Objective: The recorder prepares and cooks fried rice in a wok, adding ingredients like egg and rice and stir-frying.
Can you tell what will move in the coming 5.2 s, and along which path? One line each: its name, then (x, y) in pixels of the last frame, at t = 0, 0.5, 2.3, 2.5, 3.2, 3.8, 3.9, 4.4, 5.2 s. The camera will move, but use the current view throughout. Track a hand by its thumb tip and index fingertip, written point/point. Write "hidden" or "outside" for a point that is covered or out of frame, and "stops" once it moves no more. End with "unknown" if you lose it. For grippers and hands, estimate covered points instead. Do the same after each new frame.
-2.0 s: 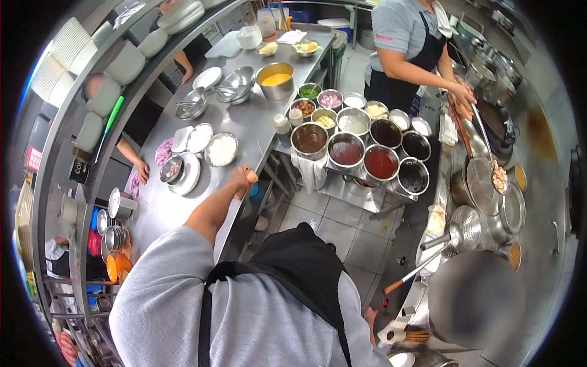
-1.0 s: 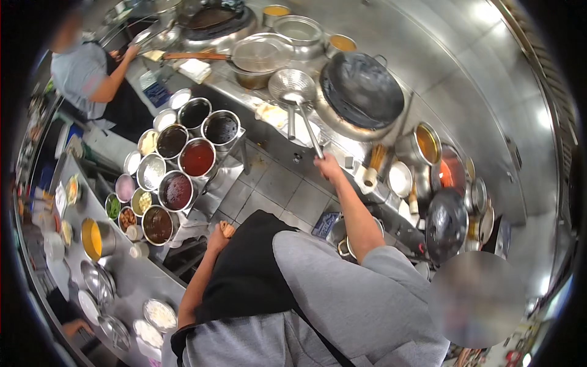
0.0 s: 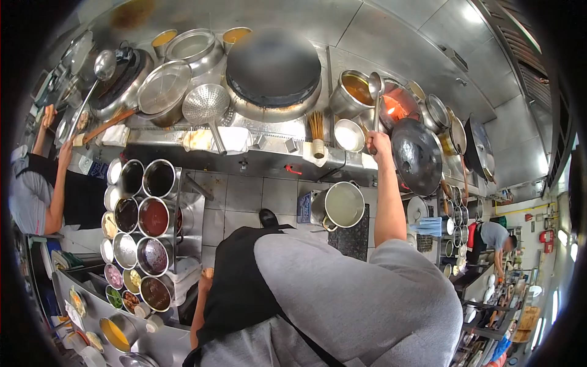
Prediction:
long steel ladle with wooden grip: (377, 110) (373, 97) (289, 87) (289, 87) (289, 87) (292, 87) (290, 84) (292, 80) (353, 84)
folded orange cloth: (208, 272) (210, 249) (201, 317) (226, 278) (228, 289) (220, 259) (220, 260) (220, 270) (211, 259)
left hand: (213, 273)/(205, 270) (217, 246)/(211, 243) (200, 311)/(197, 321) (227, 279)/(216, 278) (234, 286)/(226, 284) (223, 258)/(219, 260) (222, 259)/(218, 260) (222, 268)/(216, 271) (216, 259)/(210, 259)
right hand: (367, 129)/(367, 130) (387, 124)/(382, 120) (247, 217)/(243, 211) (265, 218)/(266, 217) (309, 222)/(310, 225) (309, 108)/(310, 112) (307, 108)/(308, 109) (302, 101)/(299, 105) (359, 102)/(359, 101)

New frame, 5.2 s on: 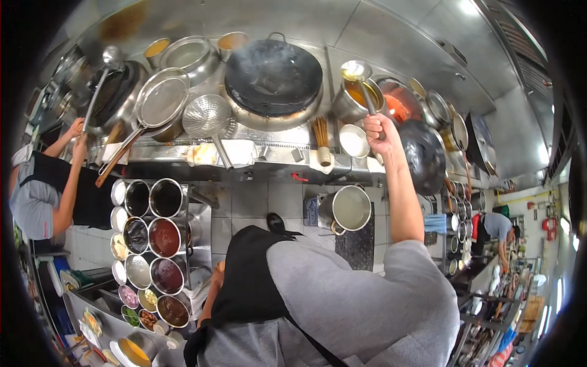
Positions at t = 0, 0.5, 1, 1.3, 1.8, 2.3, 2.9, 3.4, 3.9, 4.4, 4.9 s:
long steel ladle with wooden grip: (368, 99) (349, 88) (290, 98) (317, 93) (380, 108) (326, 81) (289, 92) (348, 83) (364, 87) (313, 77) (342, 86)
folded orange cloth: (221, 266) (219, 268) (212, 266) (225, 247) (160, 363) (201, 277) (255, 231) (215, 206) (215, 229) (217, 240) (217, 262)
left hand: (226, 266)/(220, 266) (222, 269)/(214, 265) (220, 263)/(222, 260) (234, 257)/(230, 237) (180, 318)/(180, 309) (219, 302)/(231, 278) (271, 236)/(252, 217) (223, 211)/(210, 196) (220, 232)/(214, 229) (221, 242)/(214, 242) (222, 263)/(220, 263)
right hand: (372, 114)/(371, 114) (357, 113)/(360, 115) (297, 114)/(299, 114) (339, 107)/(336, 105) (380, 142)/(382, 143) (333, 106)/(333, 106) (312, 97)/(313, 98) (367, 113)/(361, 111) (376, 131)/(377, 132) (319, 102)/(319, 102) (339, 125)/(339, 122)

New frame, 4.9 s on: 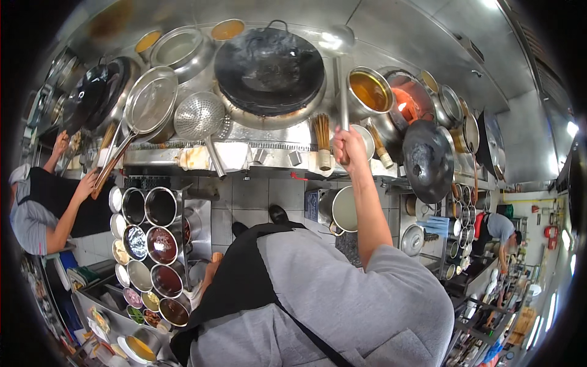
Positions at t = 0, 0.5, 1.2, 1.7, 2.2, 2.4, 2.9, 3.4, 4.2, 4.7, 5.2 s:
long steel ladle with wooden grip: (343, 92) (391, 126) (323, 87) (221, 208) outside (154, 365) (162, 361) outside (179, 365) outside outside
folded orange cloth: (216, 258) (226, 240) (238, 258) (249, 321) outside outside outside outside outside outside outside
left hand: (221, 259)/(219, 259) (230, 242)/(223, 240) (243, 259)/(230, 258) (247, 318)/(245, 317) outside outside outside outside outside outside outside
right hand: (339, 132)/(340, 129) (383, 159)/(384, 155) (330, 124)/(329, 119) (295, 201)/(285, 204) (185, 344)/(186, 352) (168, 353)/(167, 353) (168, 354)/(167, 353) (191, 359)/(191, 358) (189, 351)/(190, 356) (185, 359)/(187, 364) outside

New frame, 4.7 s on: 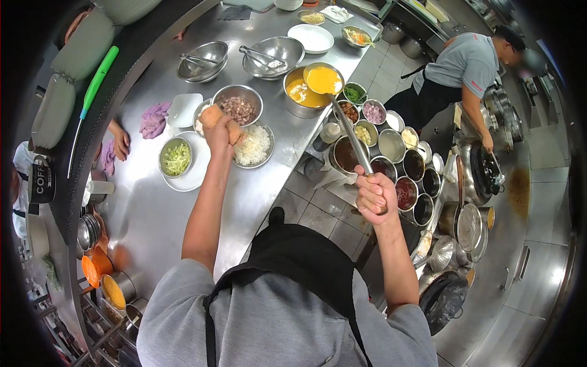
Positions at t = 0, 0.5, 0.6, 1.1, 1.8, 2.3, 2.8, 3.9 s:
long steel ladle with wooden grip: (347, 128) (367, 123) (378, 145) (443, 284) (428, 329) (429, 335) (444, 281) (327, 126)
folded orange cloth: (221, 124) (280, 77) (294, 89) (414, 206) (455, 300) (452, 291) (428, 245) (233, 204)
small steel bowl for diced meat: (237, 106) (297, 63) (314, 72) (442, 214) (461, 307) (460, 295) (450, 253) (249, 179)
left hand: (229, 114)/(219, 109) (291, 72)/(278, 64) (308, 81)/(296, 70) (423, 210)/(425, 195) (453, 300)/(462, 298) (451, 289)/(457, 290) (436, 247)/(437, 235) (239, 195)/(229, 184)
right hand: (373, 176)/(364, 168) (407, 205)/(391, 188) (410, 228)/(397, 211) (410, 337)/(415, 327) (403, 338)/(405, 337) (404, 344)/(406, 342) (414, 334)/(416, 326) (344, 153)/(346, 154)

